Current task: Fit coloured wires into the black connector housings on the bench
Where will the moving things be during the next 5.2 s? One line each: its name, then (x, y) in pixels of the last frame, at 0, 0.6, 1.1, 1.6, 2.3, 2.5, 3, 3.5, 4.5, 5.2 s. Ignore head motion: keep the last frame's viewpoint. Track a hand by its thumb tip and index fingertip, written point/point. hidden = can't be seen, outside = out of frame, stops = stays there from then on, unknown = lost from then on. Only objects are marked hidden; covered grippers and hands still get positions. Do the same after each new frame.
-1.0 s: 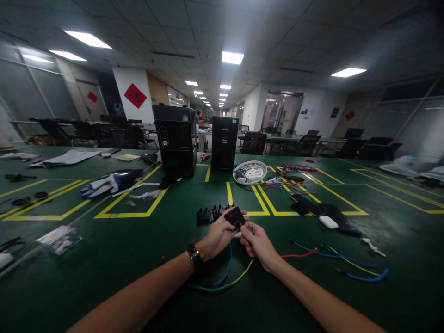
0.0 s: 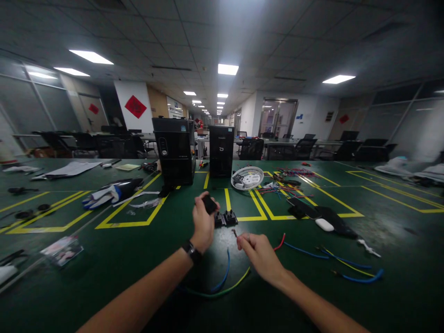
red wire with black sleeve: (279, 246) (244, 268) stops
thin blue wire: (305, 252) (305, 252) (305, 252) (305, 252) (305, 252) (305, 252) (305, 252) (305, 252) (269, 230) (266, 231)
black connector housing: (209, 204) (238, 232) (238, 214) (245, 204) (235, 204) (231, 202) (243, 205) stops
black connector housing: hidden hidden hidden hidden hidden hidden hidden (242, 215) (231, 219) (233, 222)
black connector housing: (202, 225) (202, 225) (211, 219) (228, 205) (218, 202) (218, 202) (215, 204) (210, 206) stops
black connector housing: (219, 220) (219, 220) (222, 219) (236, 203) (222, 202) stops
left hand: (195, 199)/(205, 195) (234, 217)/(238, 219) (215, 227)/(215, 214) (231, 211)/(229, 202) (221, 207)/(221, 199) (221, 208)/(222, 199) (226, 201)/(227, 192) (241, 205)/(242, 205) (225, 210)/(233, 208) (230, 216)/(239, 213)
right hand: (238, 239)/(239, 254) (236, 243)/(232, 219) (238, 222)/(234, 210) (246, 211)/(242, 200) (238, 208)/(233, 197) (232, 207)/(228, 195) (300, 217)/(297, 209) (243, 221)/(242, 211) (236, 224)/(239, 228) (238, 228)/(243, 233)

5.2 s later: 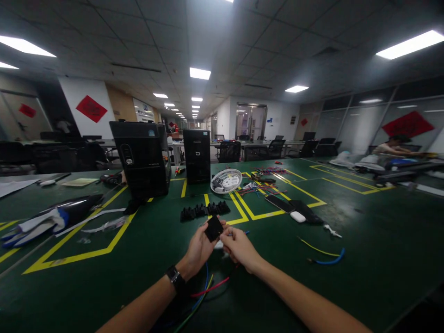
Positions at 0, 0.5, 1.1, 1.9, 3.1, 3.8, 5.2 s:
thin blue wire: (246, 233) (243, 248) (237, 273) (219, 246) (195, 271) stops
black connector housing: (223, 208) (223, 208) (223, 208) (223, 208) (223, 208) (223, 208) (255, 205)
black connector housing: (214, 228) (211, 225) (208, 221) (200, 227) (207, 232) (233, 211) (263, 207)
black connector housing: (201, 211) (201, 211) (201, 211) (201, 211) (201, 211) (201, 211) (237, 207)
right hand: (220, 234)/(224, 238) (223, 234)/(229, 241) (222, 235)/(221, 249) (230, 248)/(224, 247) (272, 222)/(268, 222) (230, 222)/(226, 208) (260, 207)/(257, 204)

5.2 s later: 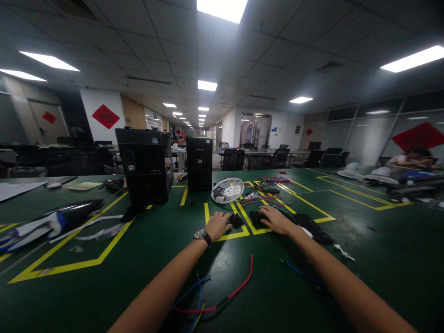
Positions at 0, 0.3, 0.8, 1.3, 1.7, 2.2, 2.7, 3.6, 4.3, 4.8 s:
thin blue wire: (298, 271) (298, 271) (298, 271) (356, 281) hidden hidden hidden hidden (202, 293) (230, 281)
thin yellow-green wire: (334, 282) (334, 282) (334, 282) (334, 282) (334, 282) (334, 282) (334, 282) (334, 282) (334, 282) (298, 260)
black connector housing: (255, 218) (245, 220) (251, 218) stops
black connector housing: (264, 220) (254, 218) (259, 219) (264, 221) stops
black connector housing: hidden hidden hidden (214, 229) (198, 231) (207, 247) (209, 250) (208, 245) (190, 221) (192, 223)
left hand: (232, 225)/(233, 216) (233, 222)/(227, 213) (237, 223)/(241, 218) (214, 236)/(219, 224) (207, 242)/(203, 224) (219, 258)/(212, 235) (213, 261)/(219, 239) (210, 226)/(206, 215) (187, 206)/(190, 206) (204, 209)/(201, 203)
right hand: (261, 221)/(258, 216) (248, 221)/(249, 216) (256, 220)/(250, 212) (292, 270)/(290, 268) (246, 236)/(247, 240) (217, 242)/(222, 249) (217, 245)/(224, 253) (214, 241)/(219, 252) (205, 267)/(203, 263) (306, 260)/(302, 255)

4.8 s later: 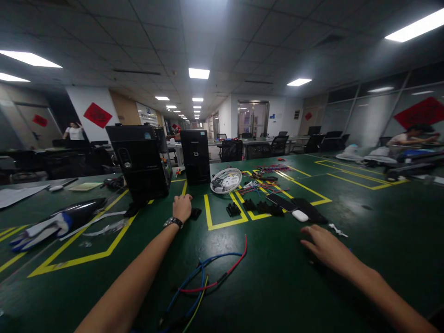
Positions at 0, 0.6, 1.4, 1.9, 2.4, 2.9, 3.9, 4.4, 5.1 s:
thin yellow-green wire: (291, 238) (254, 221) (233, 230) (235, 228) (237, 226) (236, 226) (222, 265) (223, 261) (223, 261)
thick blue wire: (335, 263) (335, 263) (335, 263) (335, 263) (335, 263) (335, 263) (335, 263) (338, 261) (335, 254)
black connector housing: (233, 210) (230, 208) (226, 233) (231, 237) (226, 228) (228, 223) (209, 208) stops
left hand: (203, 199)/(200, 194) (235, 217)/(229, 206) (236, 239)/(227, 229) (233, 244)/(236, 235) (234, 234)/(229, 214) (237, 234)/(230, 207) (215, 209)/(206, 205) (213, 210)/(202, 205) (229, 208)/(224, 194)
right hand: (301, 239)/(298, 235) (251, 214)/(253, 219) (233, 229)/(237, 234) (235, 234)/(242, 240) (240, 227)/(242, 234) (239, 226)/(239, 233) (237, 256)/(231, 250) (328, 270)/(318, 264) (318, 262)/(313, 261)

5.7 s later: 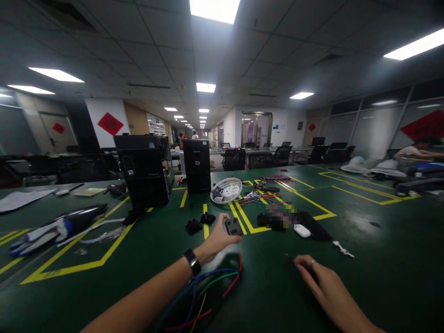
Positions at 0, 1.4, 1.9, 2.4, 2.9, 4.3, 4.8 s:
red wire with black sleeve: (219, 301) (219, 301) (219, 301) (219, 301) (219, 301) (219, 301) (191, 323)
thin yellow-green wire: (219, 277) (219, 277) (219, 277) (219, 277) (219, 277) (219, 277) (227, 270)
thick blue wire: (305, 263) (235, 256) (221, 245) (214, 277) (214, 277) (214, 277) (231, 290)
long blue wire: (191, 305) (191, 305) (191, 305) (191, 305) (191, 305) (191, 305) outside
long green and yellow wire: (199, 313) (199, 313) (199, 313) (199, 313) (199, 313) (199, 313) outside
black connector housing: (232, 227) (218, 253) (202, 226) (211, 237) (220, 211) (218, 217) (218, 217)
black connector housing: (264, 219) (264, 219) (264, 219) (264, 219) (264, 219) (241, 223) (242, 225)
left hand: (242, 235)/(232, 219) (223, 251)/(224, 246) (188, 217)/(196, 218) (207, 222)/(210, 222) (196, 230)/(194, 217) (186, 292)/(199, 281) outside/(143, 332)
right hand: (297, 266)/(290, 261) (232, 256)/(223, 250) (225, 253)/(225, 261) (215, 250)/(216, 218) (222, 215)/(217, 208) (243, 229)/(237, 219) (195, 328)/(184, 314)

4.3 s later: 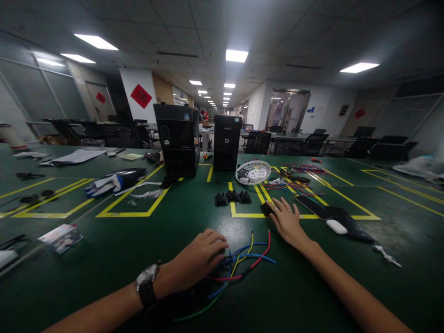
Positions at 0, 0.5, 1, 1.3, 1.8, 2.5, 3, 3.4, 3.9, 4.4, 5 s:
red wire with black sleeve: (246, 272) (223, 281) (288, 287) (354, 287) (364, 245) (296, 211) (315, 259) (313, 262) (311, 266) (311, 270) (315, 273)
thin yellow-green wire: (250, 250) (259, 248) (313, 254) (365, 255) (359, 256) (350, 257) stops
thick blue wire: (257, 256) (272, 267) (339, 274) (379, 277) (443, 281) stops
long blue wire: (221, 287) (197, 303) (268, 304) (340, 299) (336, 291) stops
long green and yellow wire: (216, 296) (199, 309) (289, 299) (355, 298) (377, 304) stops
black connector housing: (268, 208) (268, 210) (268, 210) (268, 210) (268, 210) (254, 210) (236, 215) (241, 218) (239, 218) (236, 217) (238, 221)
left hand: (221, 257)/(232, 250) (162, 316)/(188, 277) (252, 304)/(255, 300) (324, 306)/(323, 292) (281, 234)/(284, 225) (265, 220)/(257, 206) (249, 221)/(239, 207) (247, 218)/(243, 208) (247, 216)/(243, 212) (247, 215)/(241, 211) (244, 213)/(243, 211)
right hand: (272, 214)/(265, 203) (229, 287)/(219, 273) (303, 287)/(285, 282) (376, 290)/(348, 280) (375, 254)/(357, 243) (298, 212)/(290, 204) (267, 222)/(257, 211) (260, 229)/(250, 216) (257, 237)/(247, 222) (251, 239)/(242, 224) (255, 238)/(245, 222)

